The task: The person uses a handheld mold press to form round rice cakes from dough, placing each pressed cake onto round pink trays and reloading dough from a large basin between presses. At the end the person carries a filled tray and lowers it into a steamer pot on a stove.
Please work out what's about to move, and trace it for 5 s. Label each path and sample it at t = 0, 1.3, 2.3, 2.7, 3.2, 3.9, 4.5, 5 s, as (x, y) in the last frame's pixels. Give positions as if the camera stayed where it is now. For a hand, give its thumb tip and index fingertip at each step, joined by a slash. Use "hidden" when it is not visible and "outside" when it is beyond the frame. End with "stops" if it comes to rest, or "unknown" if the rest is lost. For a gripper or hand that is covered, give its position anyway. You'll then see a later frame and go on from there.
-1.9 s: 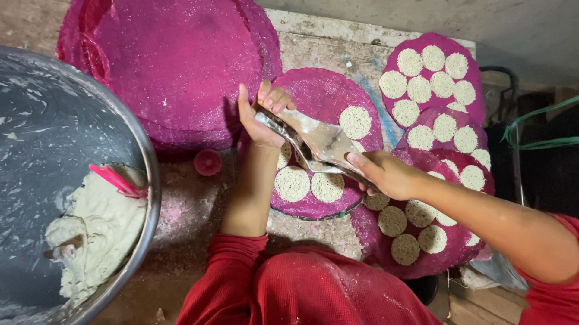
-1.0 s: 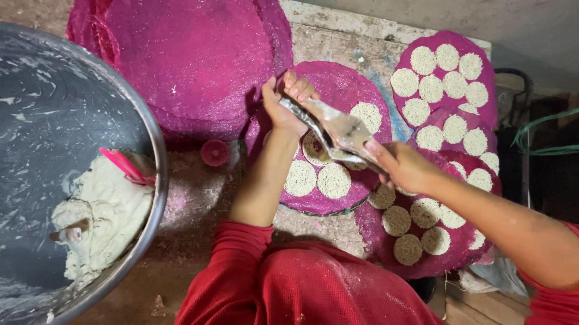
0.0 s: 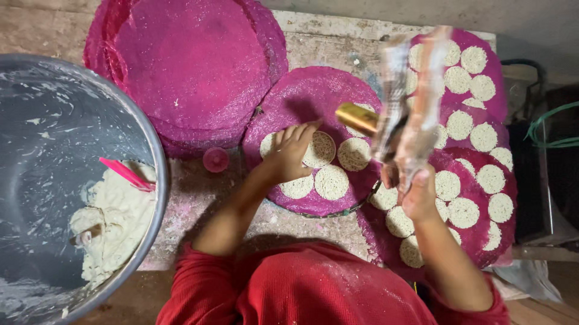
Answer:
wooden mold press with brass barrel: (403, 122) (259, 316) outside outside outside outside outside outside
thin white plastic ring: (318, 149) (297, 113) stops
flat wooden spatula: (86, 237) (86, 237) (86, 237) (86, 237) (86, 237) (90, 222) outside outside
left hand: (314, 171)/(315, 125) (263, 283)/(272, 269) (19, 311)/(43, 280) outside outside outside outside outside
right hand: (424, 174)/(388, 171) outside/(309, 287) outside outside outside (108, 232)/(101, 223) outside/(2, 252) outside

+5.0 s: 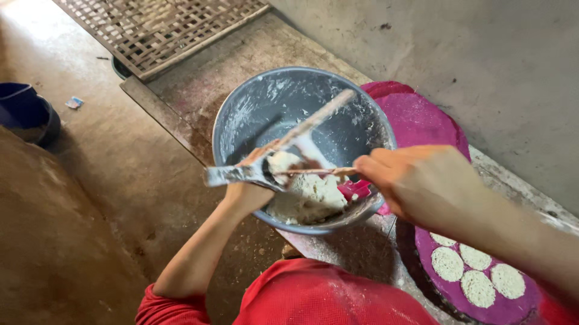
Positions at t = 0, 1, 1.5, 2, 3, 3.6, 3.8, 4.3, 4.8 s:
wooden mold press with brass barrel: (276, 162) (284, 152) (276, 155) (278, 141) (286, 139) outside (509, 324) outside outside
round pink mesh tray: (475, 262) (475, 262) (475, 262) (475, 262) (475, 262) (475, 262) (475, 262) (484, 253) (480, 251)
flat wooden spatula: (317, 172) (310, 159) (309, 161) (285, 114) hidden (269, 157) stops
left hand: (293, 178)/(290, 156) (304, 168)/(298, 143) (292, 165)/(288, 139) (285, 144)/(273, 121) (296, 172)/(297, 166) outside/(454, 322) outside (507, 213)/(501, 207) (435, 227)/(432, 223)
right hand: (375, 182)/(368, 175) (357, 164)/(345, 156) (355, 171)/(344, 158) (334, 152)/(322, 129) (354, 177)/(352, 142) outside outside outside outside

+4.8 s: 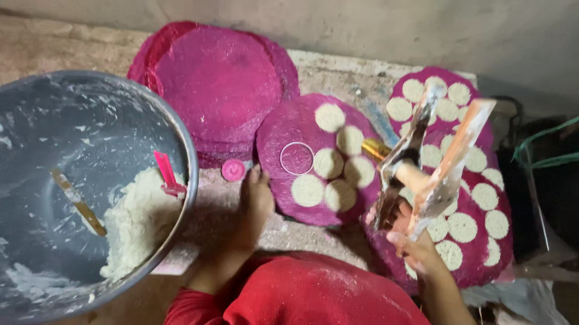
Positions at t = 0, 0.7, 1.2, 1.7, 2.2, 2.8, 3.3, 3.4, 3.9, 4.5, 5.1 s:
wooden mold press with brass barrel: (418, 176) (330, 206) (326, 156) (328, 153) (316, 150) (324, 147) (375, 149) (389, 152) (416, 165) (403, 156) (306, 119)
thin white plastic ring: (297, 158) (297, 158) (297, 158) (297, 158) (297, 158) (297, 158) (297, 158) (308, 165) (309, 163) (298, 136) (294, 137)
left hand: (266, 170)/(269, 164) (265, 135)/(305, 121) (267, 104)/(274, 105) (273, 102)/(283, 104) (263, 95)/(272, 98) (272, 91)/(283, 94) (309, 184)/(296, 143) (311, 194)/(298, 148) (313, 185)/(297, 142) (301, 144)/(284, 113) (236, 71)/(256, 82)
right hand: (387, 235)/(386, 197) (378, 222)/(351, 238) (362, 170)/(359, 198) (358, 166)/(364, 192) (341, 165)/(342, 189) (350, 162)/(353, 185) (397, 194)/(369, 192) (408, 200)/(377, 185) (428, 210)/(397, 184) (418, 196)/(385, 180) (332, 125)/(343, 150)

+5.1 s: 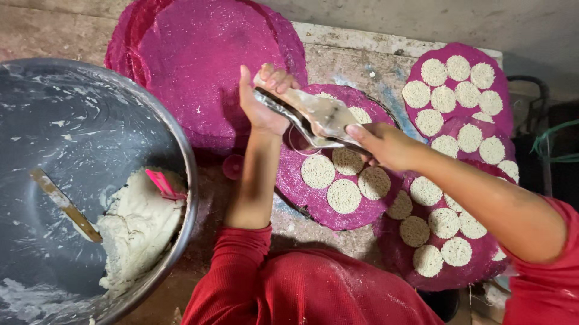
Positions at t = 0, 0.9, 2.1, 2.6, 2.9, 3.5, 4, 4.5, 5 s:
wooden mold press with brass barrel: (322, 121) (308, 119) (401, 115) (479, 163) (480, 167) (475, 168) (477, 177) (291, 316) outside
thin white plastic ring: (305, 138) (305, 138) (311, 139) (314, 139) (314, 140) (281, 152) (287, 166) (279, 164) (279, 164)
left hand: (240, 63)/(264, 79) (245, 62)/(258, 77) (326, 151)/(299, 112) (328, 152)/(308, 111) (329, 154)/(309, 112) (296, 172)/(266, 122) (303, 184)/(274, 135) (308, 319)/(323, 281) outside
right hand: (351, 128)/(360, 153) (335, 126)/(339, 140) (423, 158)/(383, 148) (489, 198)/(444, 186) (488, 200)/(442, 187) (479, 207)/(444, 190) (475, 222)/(441, 202) outside/(349, 302) outside

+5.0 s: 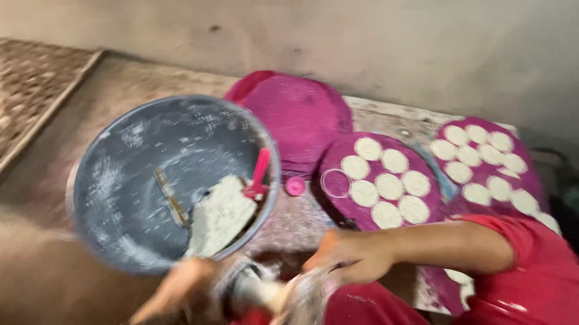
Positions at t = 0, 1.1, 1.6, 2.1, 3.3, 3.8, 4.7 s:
wooden mold press with brass barrel: (267, 293) (85, 209) (135, 193) (128, 196) (184, 170) (163, 202) (163, 192)
flat wooden spatula: (171, 198) (180, 198) (213, 177) (211, 152) (220, 154) (245, 141) (229, 162)
left hand: (218, 282)/(228, 270) (104, 220)/(94, 207) (144, 195)/(106, 165) (146, 217)/(139, 200) (208, 190)/(209, 182) (189, 210)/(156, 173) (182, 198)/(149, 174)
right hand: (332, 287)/(328, 278) (143, 183)/(134, 182) (187, 183)/(190, 185) (230, 164)/(198, 159) (226, 177)/(220, 170) (261, 153)/(258, 157) (241, 173)/(224, 163)

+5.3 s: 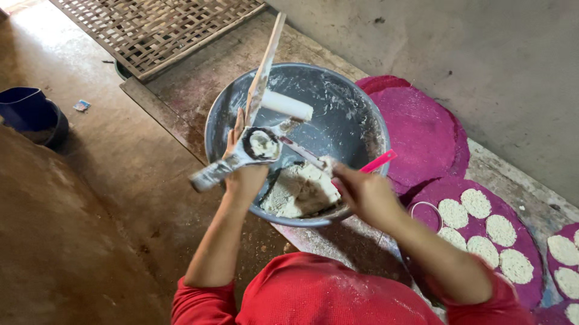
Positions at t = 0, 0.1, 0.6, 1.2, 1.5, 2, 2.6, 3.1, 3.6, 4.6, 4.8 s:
wooden mold press with brass barrel: (259, 138) (261, 134) (267, 136) (214, 117) (349, 193) (451, 297) (526, 237) (469, 214) (474, 211) (465, 208) (474, 202)
flat wooden spatula: (306, 154) (294, 169) (296, 167) (297, 169) (266, 182) stops
left hand: (271, 142)/(256, 121) (266, 140)/(244, 114) (272, 143)/(255, 115) (232, 120)/(216, 99) (327, 225)/(341, 208) (443, 312)/(457, 297) (509, 205)/(546, 182) (425, 148)/(433, 159) (433, 152)/(439, 161) (432, 146)/(436, 155) (440, 141)/(451, 152)
right hand: (338, 183)/(335, 168) (321, 198)/(317, 181) (326, 185)/(318, 172) (330, 194)/(316, 177) (421, 179)/(371, 141) outside/(507, 310) (563, 290)/(508, 286) (499, 237)/(489, 270) (498, 233)/(493, 253) (487, 227)/(487, 258) (495, 224)/(484, 235)

